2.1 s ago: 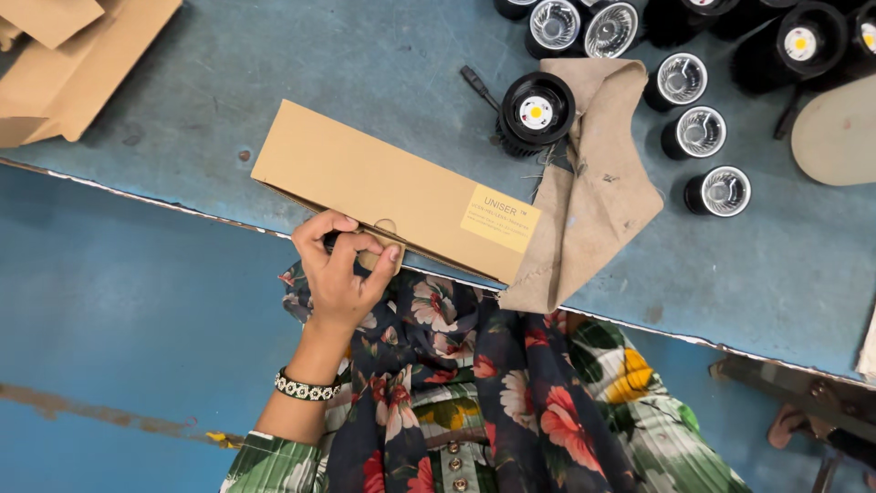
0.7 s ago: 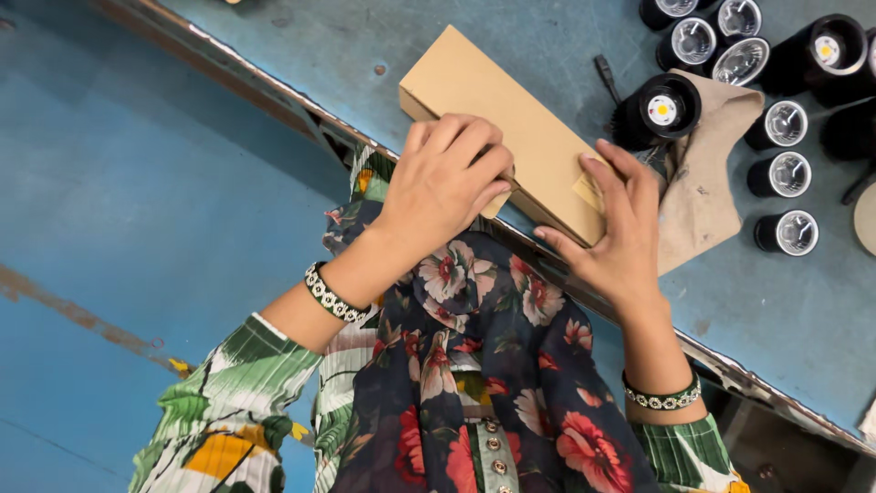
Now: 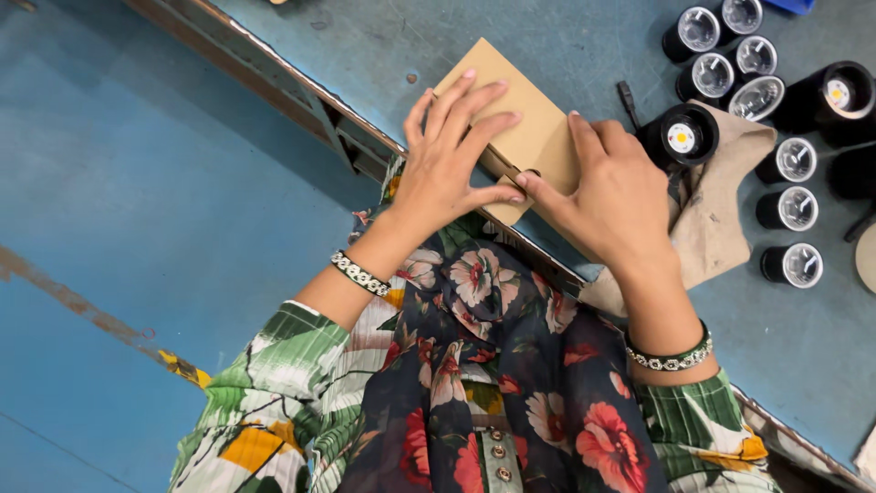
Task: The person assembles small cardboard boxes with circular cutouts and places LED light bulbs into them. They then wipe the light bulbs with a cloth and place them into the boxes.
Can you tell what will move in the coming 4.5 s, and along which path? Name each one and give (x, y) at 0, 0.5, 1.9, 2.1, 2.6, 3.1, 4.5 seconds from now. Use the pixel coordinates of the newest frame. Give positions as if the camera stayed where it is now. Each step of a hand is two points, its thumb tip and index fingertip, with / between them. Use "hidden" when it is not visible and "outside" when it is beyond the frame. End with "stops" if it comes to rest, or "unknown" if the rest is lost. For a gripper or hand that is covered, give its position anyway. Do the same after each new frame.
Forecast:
brown cardboard box with yellow label: (531, 145) (530, 145) (529, 141) (531, 137) (523, 138) (529, 130) (552, 290)
left hand: (526, 201)/(514, 111) (517, 196)/(498, 117) (521, 184)/(476, 96) (520, 187)/(482, 97) (511, 193)/(529, 162) (531, 172)/(540, 153) (554, 325)/(523, 232)
right hand: (528, 183)/(579, 119) (518, 196)/(552, 121) (525, 179)/(538, 172) (538, 171)/(551, 151) (555, 222)/(590, 148) (549, 213)/(614, 137) (587, 267)/(566, 206)

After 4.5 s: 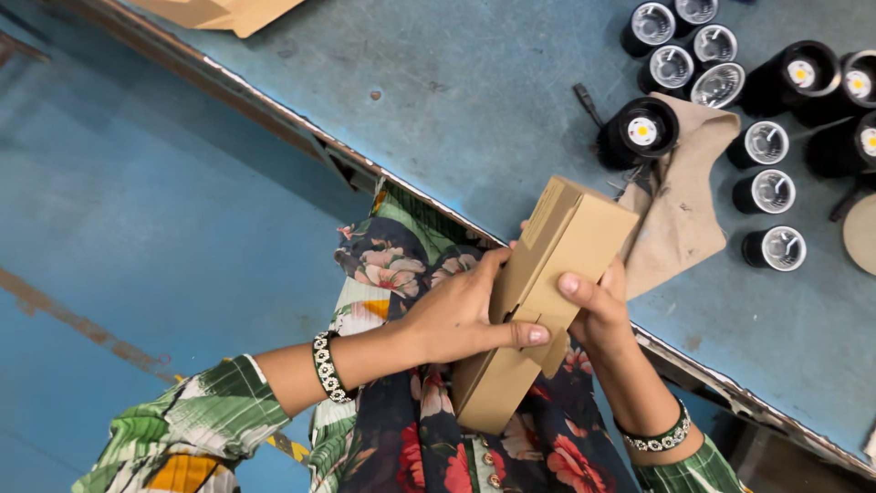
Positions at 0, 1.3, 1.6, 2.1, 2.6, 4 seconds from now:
brown cardboard box with yellow label: (539, 301) (537, 343) (537, 349) (538, 283) (525, 261) (489, 98)
cardboard insert with four round holes: hidden hidden hidden (547, 276) (566, 245) (485, 116)
black lamp cup with silver reflector: hidden hidden hidden (574, 166) (587, 141) (569, 111)
black lamp cup with silver reflector: hidden hidden hidden (556, 238) (573, 208) (516, 109)
black lamp cup with silver reflector: hidden hidden hidden (538, 312) (560, 281) (457, 108)
black lamp cup with silver reflector: hidden hidden hidden (522, 387) (546, 361) (399, 104)
left hand: (541, 339)/(508, 242) (588, 281)/(564, 209) (595, 283)/(548, 241) (566, 63)/(524, 106) (475, 58)/(472, 92) (397, 95)/(368, 55)
right hand: (568, 276)/(548, 214) (591, 283)/(552, 264) (589, 287)/(552, 260) (627, 201)/(562, 188) (652, 169)/(581, 138) (560, 128)/(567, 87)

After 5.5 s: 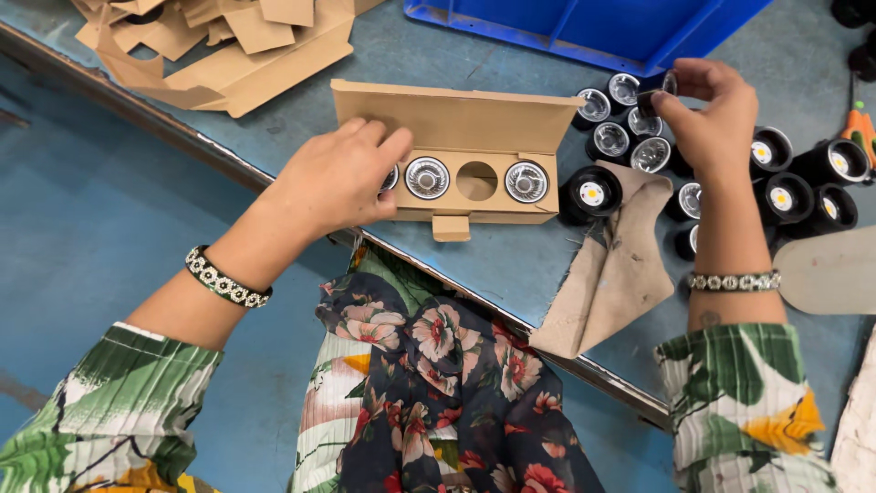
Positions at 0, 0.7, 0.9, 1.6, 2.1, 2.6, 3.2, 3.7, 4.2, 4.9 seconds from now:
brown cardboard box with yellow label: (458, 162) (454, 161) (450, 168) (451, 164) (451, 166) (452, 162) (449, 161) (446, 167) (438, 166) (384, 180)
black lamp cup with silver reflector: (527, 181) (527, 181) (527, 181) (525, 189) (520, 190) (524, 186) (525, 185) (690, 70) (660, 113) (628, 124)
black lamp cup with silver reflector: (657, 92) (636, 80) stops
black lamp cup with silver reflector: (385, 175) (380, 164) (387, 160) hidden hidden hidden hidden hidden hidden (357, 122)
left hand: (389, 194)/(393, 154) (387, 180)/(386, 136) (397, 180)/(395, 136) (432, 224)/(435, 164) (423, 213)/(437, 152) (422, 208)/(436, 158) (425, 212)/(436, 157) (424, 213)/(434, 160) (419, 209)/(429, 161) (326, 74)/(372, 84)
right hand: (659, 101)/(676, 69) (656, 61)/(660, 45) (530, 141)/(535, 128) (529, 218)/(521, 173) (533, 219)/(507, 167) (538, 214)/(519, 168) (538, 205)/(512, 171) (694, 87)/(706, 33) (656, 124)/(673, 84) (426, 212)/(410, 168)

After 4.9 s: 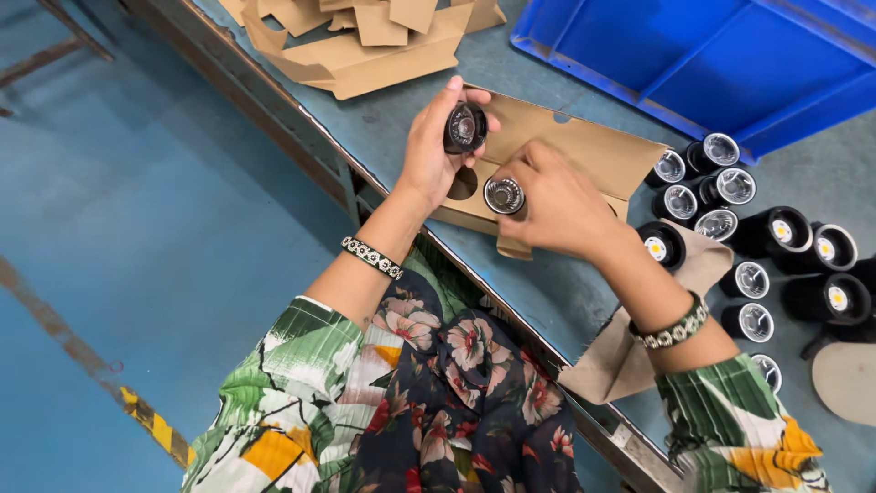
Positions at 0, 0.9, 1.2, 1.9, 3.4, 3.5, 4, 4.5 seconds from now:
black lamp cup with silver reflector: (504, 194) (489, 189) (491, 190) (747, 134) (674, 160) stops
black lamp cup with silver reflector: (464, 129) (452, 123) (448, 121) (472, 147) (488, 164) (518, 158) (692, 195) (680, 198)
left hand: (453, 81)/(485, 98) (436, 77)/(468, 94) (430, 75)/(464, 91) (476, 105)/(494, 130) (478, 116)/(505, 126) (482, 116)/(508, 124) (509, 138)/(513, 139) (508, 141)/(511, 141)
right hand: (502, 224)/(498, 181) (495, 217)/(483, 160) (493, 216)/(490, 170) (793, 126)/(746, 112) (484, 192)/(505, 138) (527, 187)/(547, 139) (689, 214)/(711, 180) (671, 206)/(705, 176)

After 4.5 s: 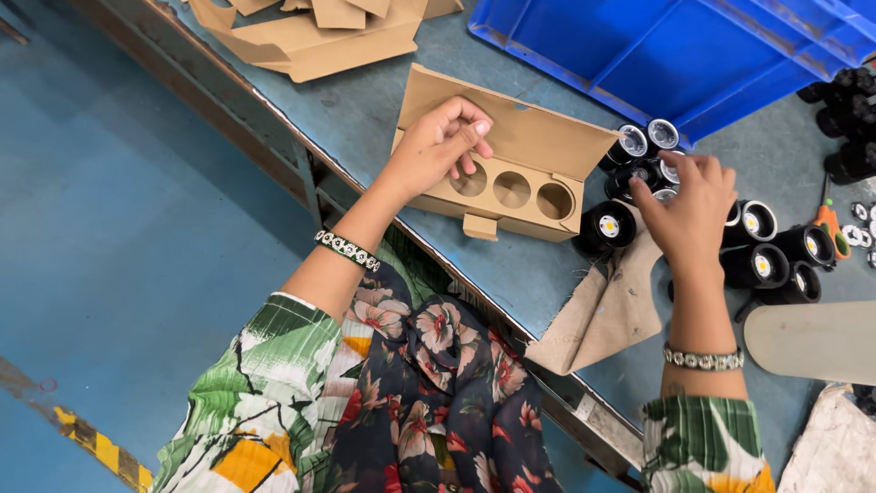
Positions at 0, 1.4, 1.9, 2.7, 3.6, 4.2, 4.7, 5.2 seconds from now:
brown cardboard box with yellow label: (500, 162) (541, 217) (548, 252) (535, 264) (531, 270) (553, 254) (602, 237) (499, 259)
cardboard insert with four round holes: (490, 185) (531, 196) (527, 262) (515, 280) (494, 276) (413, 192) (199, 102) outside
left hand: (485, 126)/(486, 126) (536, 236)/(528, 232) (540, 310)/(527, 271) (549, 342)/(520, 294) (494, 280)/(465, 283) (353, 176)/(386, 189) (77, 61)/(156, 88) outside
right hand: (631, 187)/(659, 159) (554, 275)/(563, 212) (574, 297)/(556, 249) (562, 264)/(560, 226) (552, 306)/(544, 239) (603, 269)/(591, 229) (658, 272)/(649, 223) (578, 270)/(566, 250)

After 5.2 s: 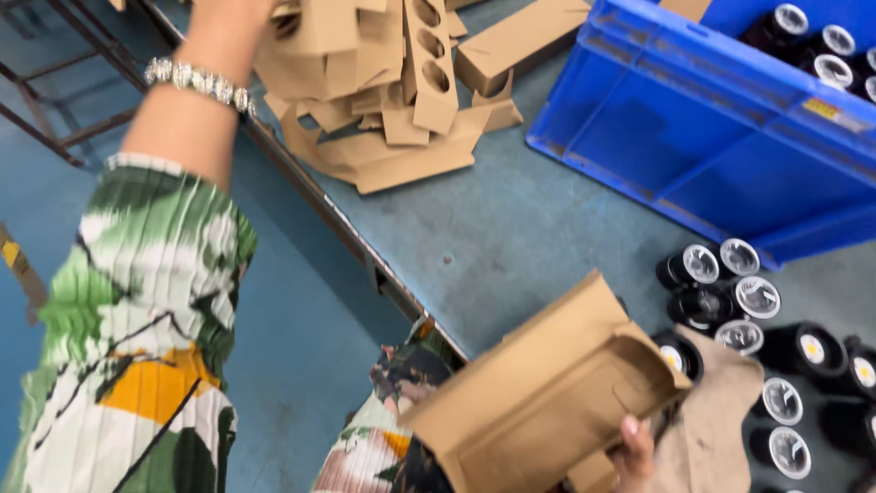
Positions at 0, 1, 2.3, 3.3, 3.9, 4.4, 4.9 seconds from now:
brown cardboard box with yellow label: (547, 397) (528, 411) (575, 400) (554, 361) (553, 358) (554, 376) (566, 378)
right hand: (641, 417)/(627, 383) (604, 430)/(580, 406) (640, 455)/(626, 389) (560, 478)/(545, 366) (560, 410)/(537, 378) (548, 411)/(544, 386) (551, 398)/(568, 370)

